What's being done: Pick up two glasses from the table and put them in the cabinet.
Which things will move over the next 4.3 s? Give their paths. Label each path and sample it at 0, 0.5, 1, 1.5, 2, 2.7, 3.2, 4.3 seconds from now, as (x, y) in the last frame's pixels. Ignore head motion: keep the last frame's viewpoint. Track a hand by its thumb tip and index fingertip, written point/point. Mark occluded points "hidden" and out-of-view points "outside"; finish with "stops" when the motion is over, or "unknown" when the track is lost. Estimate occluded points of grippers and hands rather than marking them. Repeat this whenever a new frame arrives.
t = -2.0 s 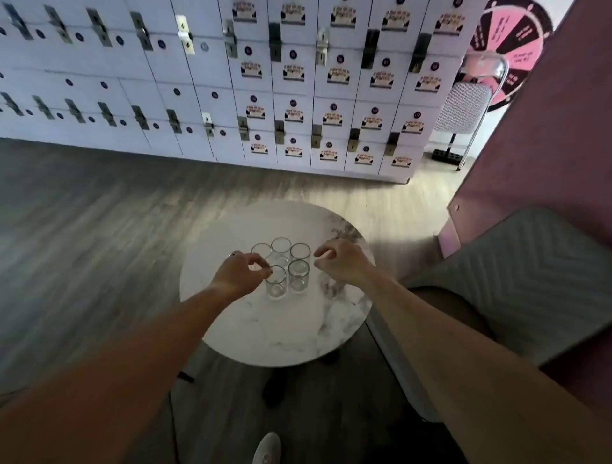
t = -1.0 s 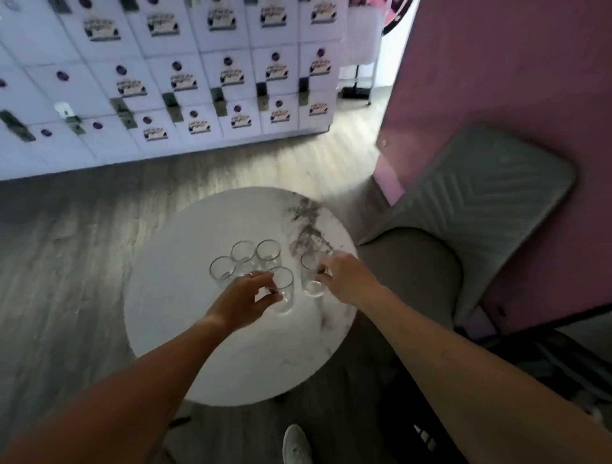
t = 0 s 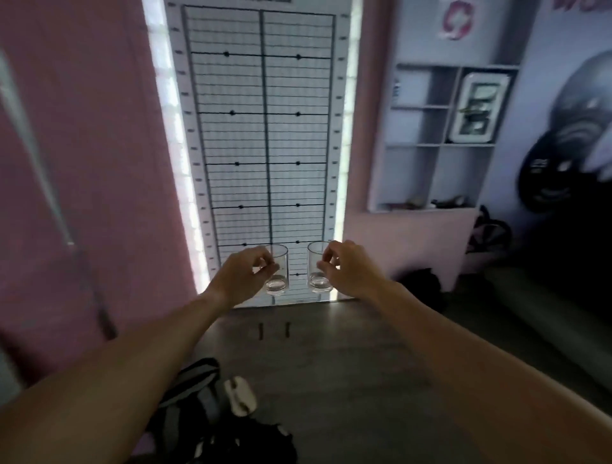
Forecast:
clear drinking glass: (275, 269) (386, 208) (419, 173) (427, 158) (415, 146) (400, 131) (392, 135) (387, 133)
clear drinking glass: (319, 267) (414, 214) (442, 175) (448, 158) (432, 145) (412, 133) (404, 134) (394, 134)
left hand: (277, 269)/(271, 270) (391, 203)/(388, 204) (423, 169)/(421, 170) (430, 154)/(427, 155) (417, 143)/(415, 144) (403, 128)/(401, 129) (393, 133)/(393, 133) (389, 134)/(388, 136)
right hand: (317, 263)/(323, 264) (416, 208)/(421, 210) (443, 172)/(445, 174) (448, 156)/(450, 157) (433, 143)/(434, 143) (413, 130)/(414, 130) (403, 131)/(404, 131) (398, 135)/(397, 128)

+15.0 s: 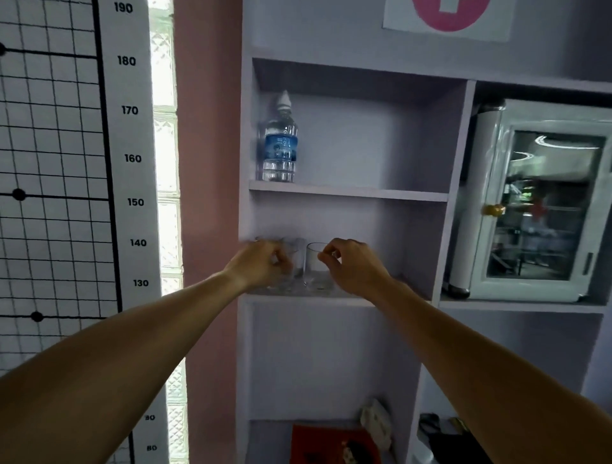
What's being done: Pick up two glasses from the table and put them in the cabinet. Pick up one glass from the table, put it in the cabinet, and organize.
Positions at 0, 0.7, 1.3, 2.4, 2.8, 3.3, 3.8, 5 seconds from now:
clear drinking glass: (277, 268) (287, 268) (265, 268) (257, 263) (257, 263) hidden hidden hidden
clear drinking glass: (318, 267) (309, 268) (289, 266) (285, 261) (285, 261) hidden hidden hidden
left hand: (285, 269)/(286, 272) (295, 261)/(285, 266) (280, 257)/(277, 246) (248, 296)/(243, 294) outside unknown
right hand: (320, 252)/(324, 255) (317, 252)/(317, 255) (297, 251)/(302, 245) (270, 293)/(285, 298) outside unknown

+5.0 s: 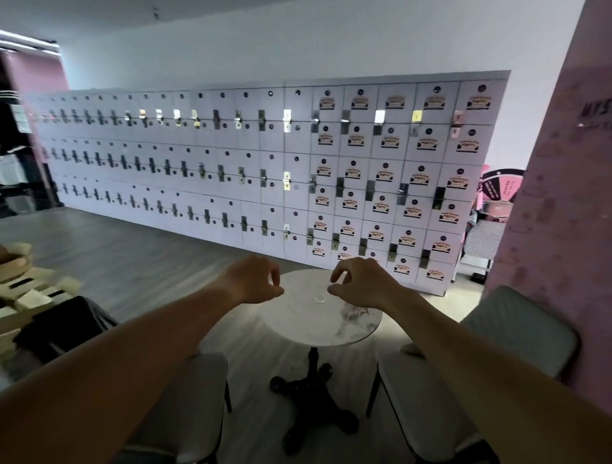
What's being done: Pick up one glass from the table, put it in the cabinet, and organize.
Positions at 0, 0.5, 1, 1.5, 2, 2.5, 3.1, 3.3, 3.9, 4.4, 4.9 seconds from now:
clear drinking glass: (320, 292) (320, 292) (320, 292) (320, 292) (320, 290) (336, 271) (402, 289) (434, 327) hidden hidden hidden
left hand: (282, 289)/(277, 286) (294, 262)/(290, 260) (306, 257)/(304, 257) (307, 283)/(306, 281) (314, 298)/(315, 293) (335, 275)/(337, 270) (400, 296)/(413, 288) (433, 342)/(457, 334) unknown
right hand: (328, 289)/(332, 283) (322, 257)/(325, 254) (326, 251)/(327, 249) (322, 273)/(323, 272) (321, 290)/(320, 288) (337, 265)/(338, 266) (402, 282)/(404, 282) (433, 320)/(436, 321) unknown

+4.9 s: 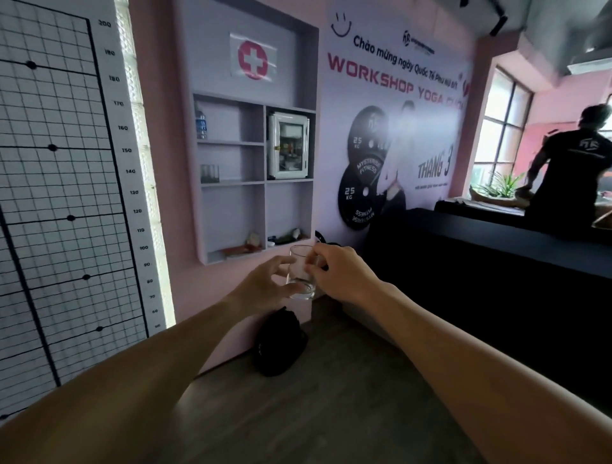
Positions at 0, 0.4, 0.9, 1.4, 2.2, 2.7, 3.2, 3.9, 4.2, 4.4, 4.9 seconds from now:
clear drinking glass: (302, 272) (317, 245) (310, 209) (301, 194) (271, 183) (244, 172) (234, 172) (227, 171) stops
left hand: (306, 285)/(297, 259) (321, 255)/(310, 235) (313, 217)/(303, 205) (304, 202)/(295, 190) (276, 191)/(264, 182) (246, 181)/(238, 177) (235, 178)/(229, 178) (229, 177)/(226, 177) (230, 177)/(226, 175) (230, 177)/(225, 175) (219, 176)/(216, 182)
right hand: (307, 265)/(307, 264) (321, 239)/(321, 238) (314, 205)/(314, 205) (302, 189)/(303, 190) (273, 181)/(273, 182) (246, 170)/(246, 170) (234, 169)/(234, 170) (234, 172)/(230, 165) (233, 173)/(227, 167) (231, 173)/(226, 168) (222, 166)/(219, 162)

